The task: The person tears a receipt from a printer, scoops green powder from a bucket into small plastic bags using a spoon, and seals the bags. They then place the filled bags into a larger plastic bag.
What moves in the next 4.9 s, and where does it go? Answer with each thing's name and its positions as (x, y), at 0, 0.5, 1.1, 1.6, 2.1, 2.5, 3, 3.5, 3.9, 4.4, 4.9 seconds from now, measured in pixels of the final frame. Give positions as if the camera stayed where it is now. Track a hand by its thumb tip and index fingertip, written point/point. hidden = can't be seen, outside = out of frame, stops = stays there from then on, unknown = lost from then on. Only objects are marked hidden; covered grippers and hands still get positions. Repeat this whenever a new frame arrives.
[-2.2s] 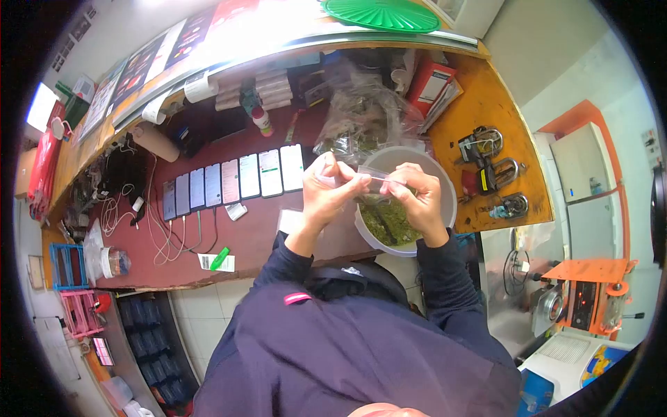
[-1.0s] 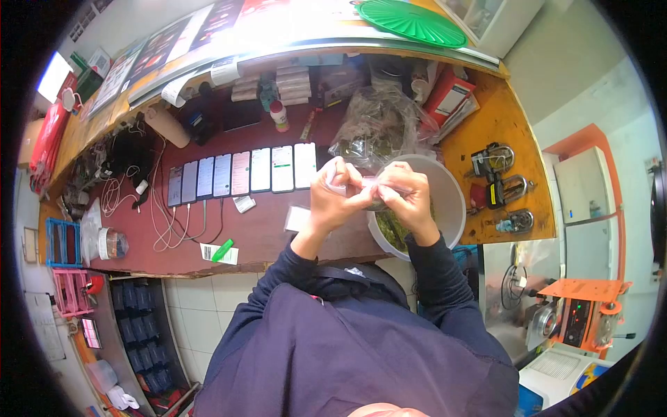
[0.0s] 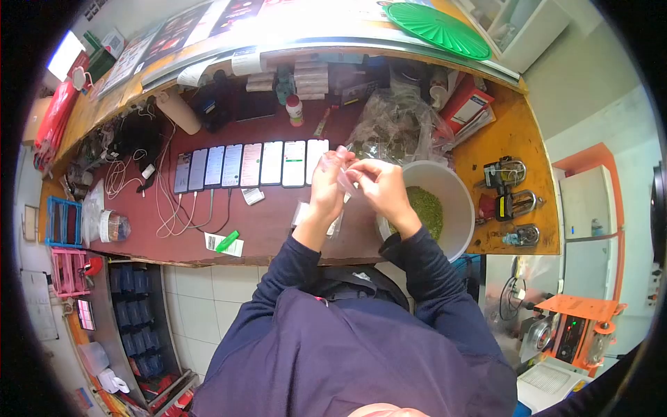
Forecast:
small clear zip bag: (346, 179) (347, 171) (370, 157) (372, 161) (389, 197) (407, 197) (378, 182) (331, 179) (356, 174) (400, 189) (440, 206)
bunch of empty zip bags: (340, 176) (337, 174) (335, 192) (342, 175) (363, 184) (355, 194) (363, 187) (309, 187) (330, 183) (374, 191) (428, 200)
metal spoon: (403, 230) (403, 230) (403, 230) (403, 230) (403, 230) (403, 230) (403, 230) (422, 220) (411, 234) (441, 230) (461, 209)
left hand: (330, 146)/(343, 152) (353, 165)/(351, 158) (338, 167)/(337, 156) (368, 173)/(368, 174) (387, 209)/(380, 198) (399, 209)/(393, 199) (386, 189)/(372, 178) (342, 186)/(317, 189) (363, 185)/(337, 185) (405, 205)/(383, 195) (446, 221)/(443, 203)
right hand: (349, 173)/(350, 165) (363, 170)/(367, 169) (398, 154)/(390, 155) (399, 164)/(418, 156) (393, 196)/(398, 195) (417, 181)/(434, 162) (413, 181)/(414, 177) (436, 224)/(434, 221) (410, 248)/(413, 246) (453, 236)/(451, 230) (474, 219)/(470, 209)

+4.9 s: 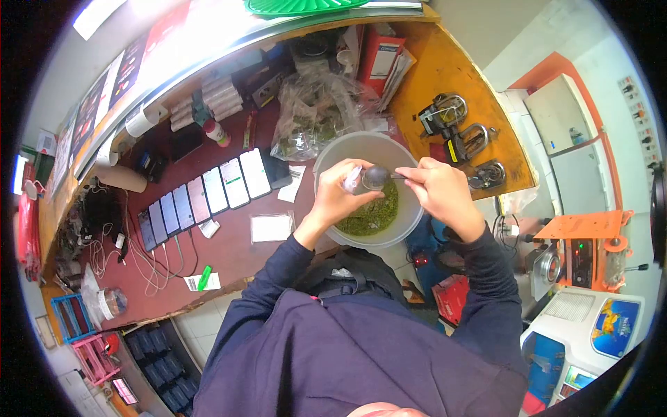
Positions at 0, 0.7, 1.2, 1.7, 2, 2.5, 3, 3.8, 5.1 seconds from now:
small clear zip bag: (367, 180) (361, 183) (353, 185) (334, 186) (324, 192) (281, 189) hidden hidden hidden
small clear zip bag: hidden hidden hidden hidden hidden hidden hidden (267, 158) (342, 187)
bunch of empty zip bags: (351, 178) (313, 177) (302, 178) (283, 180) (282, 186) (244, 190) (248, 184) (245, 191) hidden
left hand: (380, 193)/(369, 176) (346, 167)/(321, 178) (342, 174)/(312, 180) (323, 179)/(291, 185) (322, 185)/(288, 191) (258, 182)/(243, 189) (238, 165)/(249, 166) (265, 178)/(265, 176) (345, 192)/(331, 179)
right hand: (411, 181)/(402, 171) (377, 181)/(371, 184) (378, 180)/(369, 185) (359, 179)/(355, 186) (333, 185)/(333, 185) (300, 172)/(301, 179) (250, 188)/(258, 182) (279, 156)/(275, 155) (344, 167)/(351, 124)

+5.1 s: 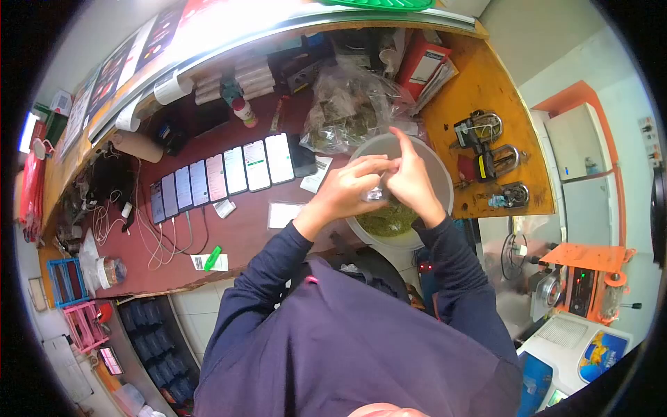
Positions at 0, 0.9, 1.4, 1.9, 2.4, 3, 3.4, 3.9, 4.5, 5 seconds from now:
small clear zip bag: (379, 188) (284, 169) (310, 161) (333, 161) (332, 163) (334, 169) (369, 173) (410, 178) (407, 179) (386, 187)
bunch of empty zip bags: hidden (258, 179) (278, 172) (301, 170) (299, 171) (302, 179) (341, 175) (396, 171) (370, 157) (334, 170)
metal spoon: hidden (364, 190) (392, 204) (380, 202) (397, 191) (390, 205) (417, 186) (423, 174) hidden hidden
left hand: (383, 192)/(371, 178) (298, 174)/(270, 180) (322, 172)/(291, 174) (344, 172)/(314, 173) (342, 174)/(311, 175) (344, 181)/(313, 182) (378, 187)/(348, 180) (421, 189)/(419, 161) (404, 162)/(380, 164) (377, 173)/(348, 179)
right hand: (382, 168)/(395, 126) (385, 196)/(385, 195) (419, 208)/(414, 203) (400, 206)/(401, 207) (424, 193)/(418, 184) (412, 203)/(412, 200) (442, 193)/(439, 185) (465, 190)/(459, 179) (419, 178)/(414, 178) (406, 179)/(403, 185)

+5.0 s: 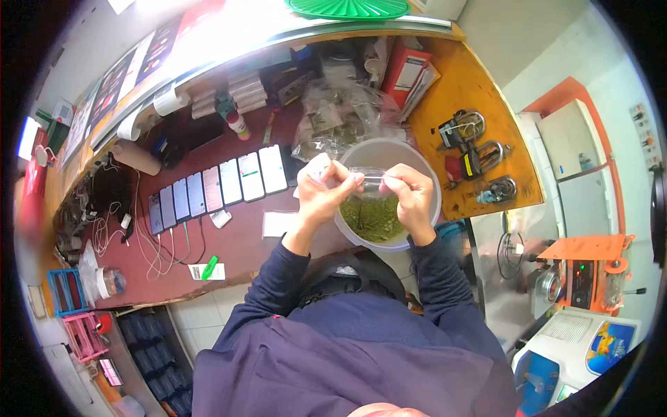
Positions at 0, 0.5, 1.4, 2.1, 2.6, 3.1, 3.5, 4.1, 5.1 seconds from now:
small clear zip bag: (369, 185) (347, 181) hidden hidden hidden hidden hidden hidden hidden
small clear zip bag: hidden hidden (291, 164) (302, 145) (318, 156) (348, 163) (364, 183) (295, 170) (341, 168)
bunch of empty zip bags: (319, 171) (299, 174) (281, 172) (280, 202) (299, 180) (292, 181) (287, 181) (279, 183) (318, 171)
metal spoon: hidden hidden (357, 212) (357, 212) (357, 212) (357, 212) hidden hidden (390, 192)
left hand: (359, 172)/(332, 178) (339, 172)/(307, 172) (286, 158)/(286, 153) (280, 163)/(288, 157) (325, 175)/(320, 174) (340, 168)/(331, 173) (359, 190)/(340, 190) (301, 174)/(285, 181) (348, 180)/(319, 167)
right hand: (388, 177)/(385, 182) (359, 173)/(359, 176) (302, 158)/(299, 159) (317, 153)/(311, 154) (328, 172)/(334, 166) (356, 168)/(365, 170) (364, 171)/(377, 136) (374, 201)/(377, 199) (409, 197)/(405, 192)

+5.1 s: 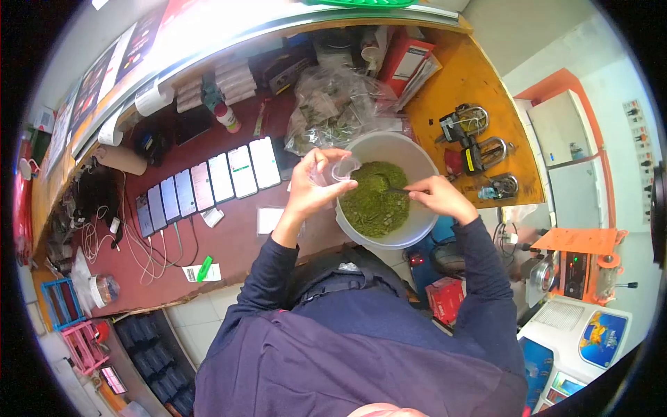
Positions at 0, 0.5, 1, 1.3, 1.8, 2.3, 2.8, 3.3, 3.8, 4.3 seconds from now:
small clear zip bag: (345, 168) (388, 175) (396, 177) (387, 187) (373, 193) (337, 111) hidden hidden hidden hidden
small clear zip bag: hidden hidden hidden hidden hidden hidden (292, 158) (308, 146) (292, 156) (331, 168)
bunch of empty zip bags: (320, 171) (376, 173) (352, 179) (341, 186) (338, 192) (277, 174) (283, 171) (276, 198) (283, 184) hidden
metal spoon: (392, 189) (415, 173) hidden hidden hidden (354, 197) stops
left hand: (352, 180)/(322, 167) (403, 186)/(380, 169) (386, 168)/(356, 168) (373, 173)/(343, 175) (374, 182)/(338, 181) (260, 131)/(269, 143) (269, 146)/(277, 141) (259, 156)/(267, 147) (309, 172)/(302, 171) (322, 175)/(313, 181)
right hand: (412, 194)/(407, 188) (441, 188)/(437, 174) (411, 180)/(402, 177) (407, 180)/(402, 186) (382, 185)/(383, 183) (351, 98)/(353, 99) (295, 152)/(294, 149) (316, 145)/(309, 142) (309, 172)/(317, 162) (340, 171)/(351, 170)

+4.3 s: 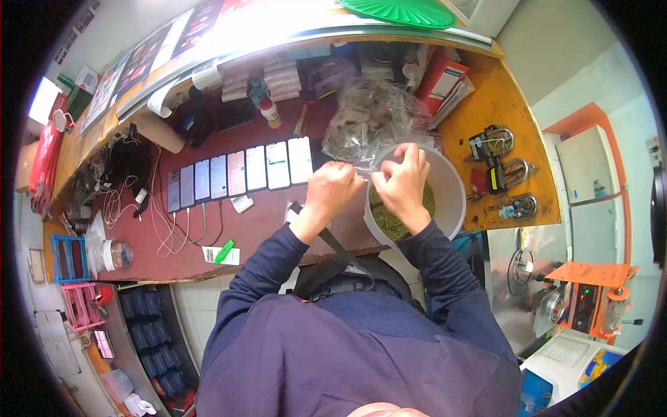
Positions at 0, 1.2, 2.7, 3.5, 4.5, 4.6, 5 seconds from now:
small clear zip bag: (367, 167) (316, 167) (417, 182) (418, 189) hidden hidden hidden
small clear zip bag: hidden hidden hidden hidden (345, 147) (340, 142) (312, 160)
metal spoon: (384, 198) (384, 198) (447, 182) hidden (403, 201) hidden hidden
left hand: (358, 172)/(348, 176) (333, 178)/(319, 147) (426, 196)/(425, 164) (412, 174)/(414, 173) (326, 144)/(329, 145) (322, 138)/(326, 134) (284, 132)/(304, 127)
right hand: (374, 170)/(384, 171) (400, 201)/(406, 200) (463, 195)/(457, 186) (436, 184)/(426, 189) (352, 154)/(348, 124) (333, 160)/(325, 143) (316, 159)/(317, 159)

